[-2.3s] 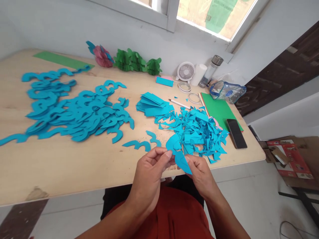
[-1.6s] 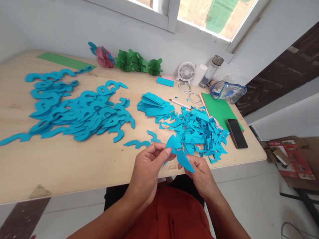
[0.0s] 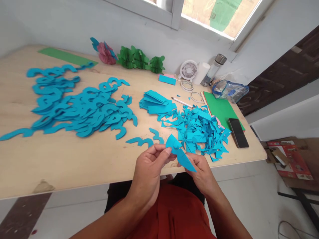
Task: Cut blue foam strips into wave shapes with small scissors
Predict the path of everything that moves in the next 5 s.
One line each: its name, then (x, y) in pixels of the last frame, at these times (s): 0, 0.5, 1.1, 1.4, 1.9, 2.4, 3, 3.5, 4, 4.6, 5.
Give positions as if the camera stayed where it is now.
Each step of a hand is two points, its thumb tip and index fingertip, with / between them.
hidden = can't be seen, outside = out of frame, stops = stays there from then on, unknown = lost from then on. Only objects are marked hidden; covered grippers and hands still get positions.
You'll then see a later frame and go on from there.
small scissors (thread snips): hidden hidden hidden hidden hidden hidden (182, 155) (182, 154) (182, 154) (182, 152) (199, 143)
partly cut blue foam piece: (179, 152) (180, 151) (181, 150) (181, 149) (183, 151) (184, 150) (184, 149) (184, 148) (184, 148) (183, 145) (177, 147)
left hand: (172, 148)/(168, 152) (174, 148)/(171, 152) (174, 147)/(171, 151) (173, 146)/(169, 150) (173, 148)/(170, 149) (173, 146)/(171, 150) (174, 148)/(171, 152) (174, 146)/(171, 150) (174, 146)/(171, 149) (175, 145)/(170, 148) (168, 146)/(161, 146)
right hand: (182, 155)/(180, 170) (182, 156)/(180, 169) (182, 155)/(182, 169) (183, 155)/(182, 169) (183, 156)/(181, 169) (184, 155)/(181, 170) (182, 156)/(181, 167) (182, 155)/(180, 169) (182, 155)/(178, 170) (184, 153)/(177, 167) (198, 146)/(191, 152)

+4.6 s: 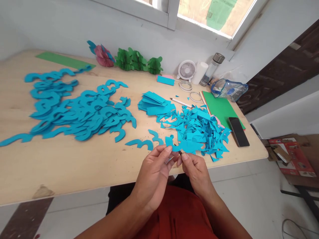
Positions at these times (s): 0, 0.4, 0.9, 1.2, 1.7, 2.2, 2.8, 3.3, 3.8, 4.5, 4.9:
small scissors (thread snips): (181, 153) (199, 143) (192, 147) (184, 151) (175, 156) (173, 155) stops
partly cut blue foam piece: (182, 146) (176, 148) (168, 147) (171, 143) stops
thin blue foam offcut: hidden (165, 162) (164, 165) (164, 167) (157, 170) stops
left hand: (174, 147)/(169, 149) (167, 147)/(160, 148) (176, 154)/(172, 155) (171, 149)/(165, 151) (164, 146)/(162, 145) (167, 147)/(167, 144) stops
right hand: (183, 154)/(177, 168) (197, 147)/(190, 153) (183, 149)/(183, 154) (176, 154)/(176, 161) (179, 157)/(172, 172) (177, 156)/(171, 171) stops

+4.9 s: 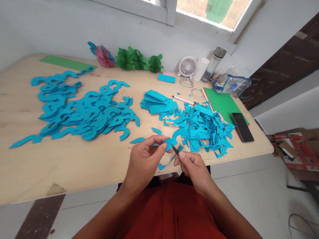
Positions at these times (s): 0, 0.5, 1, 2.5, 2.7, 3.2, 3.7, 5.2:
partly cut blue foam piece: (173, 139) (173, 139) (173, 139) (170, 134) stops

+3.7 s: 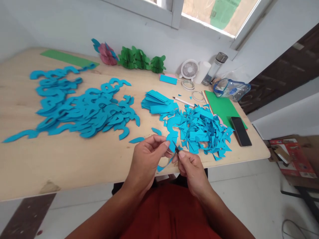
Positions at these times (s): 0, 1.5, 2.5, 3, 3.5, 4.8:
small scissors (thread snips): (177, 150) (178, 152) (181, 156) hidden hidden (181, 152)
left hand: (173, 143)/(169, 144) (173, 144)/(168, 144) (174, 145)/(169, 146) (174, 144)/(169, 146) (174, 146)/(169, 147) (174, 148)/(170, 150)
right hand: (181, 151)/(174, 165) (180, 153)/(176, 166) (182, 153)/(179, 167) (181, 153)/(179, 167) (181, 153)/(178, 167) (182, 157)/(185, 169)

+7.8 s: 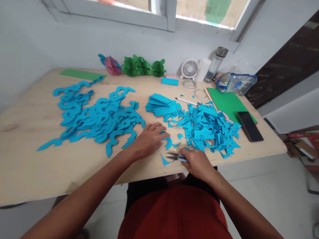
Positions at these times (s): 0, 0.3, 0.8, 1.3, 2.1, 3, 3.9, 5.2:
small scissors (thread snips): (178, 157) (204, 135) (177, 126) (186, 132) (217, 132) (203, 135) (197, 124) (183, 137)
small blue foam wave: (167, 141) (165, 145) (158, 143) (150, 142) (140, 141) stops
rectangular blue foam strip: hidden hidden hidden hidden hidden hidden (176, 122) (171, 142)
left hand: (162, 141)/(168, 143) (160, 142)/(163, 145) (152, 141)/(152, 145) unknown
right hand: (184, 161)/(180, 156) (202, 138)/(201, 136) (179, 129)/(179, 121) (194, 132)/(190, 132) (210, 129)/(206, 129) (198, 134)/(193, 136) (189, 126)/(186, 124) (174, 143)/(177, 144)

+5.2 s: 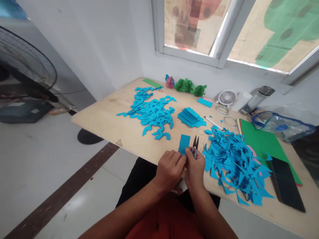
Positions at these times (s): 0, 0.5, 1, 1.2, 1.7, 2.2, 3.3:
small scissors (thread snips): (195, 147) (194, 148) (193, 147) (191, 145) (188, 143) (187, 143) (191, 142)
small blue foam wave: (164, 135) (164, 135) (161, 133) (169, 142) (175, 147) (175, 148) (177, 150)
rectangular blue foam strip: (184, 145) (181, 151) (181, 150) (179, 148) (176, 148) (177, 148) (178, 151)
left hand: (185, 160)/(187, 163) (161, 131)/(160, 131) (159, 131)/(158, 134) (167, 140)/(166, 144) (175, 143)/(171, 146) (176, 143)/(174, 146) (178, 148)/(175, 151)
right hand: (187, 147)/(189, 151) (184, 148)/(188, 153) (184, 147)/(187, 152) (182, 145)/(184, 150) (180, 144)/(181, 149) (178, 146)/(180, 150) (181, 144)/(186, 151)

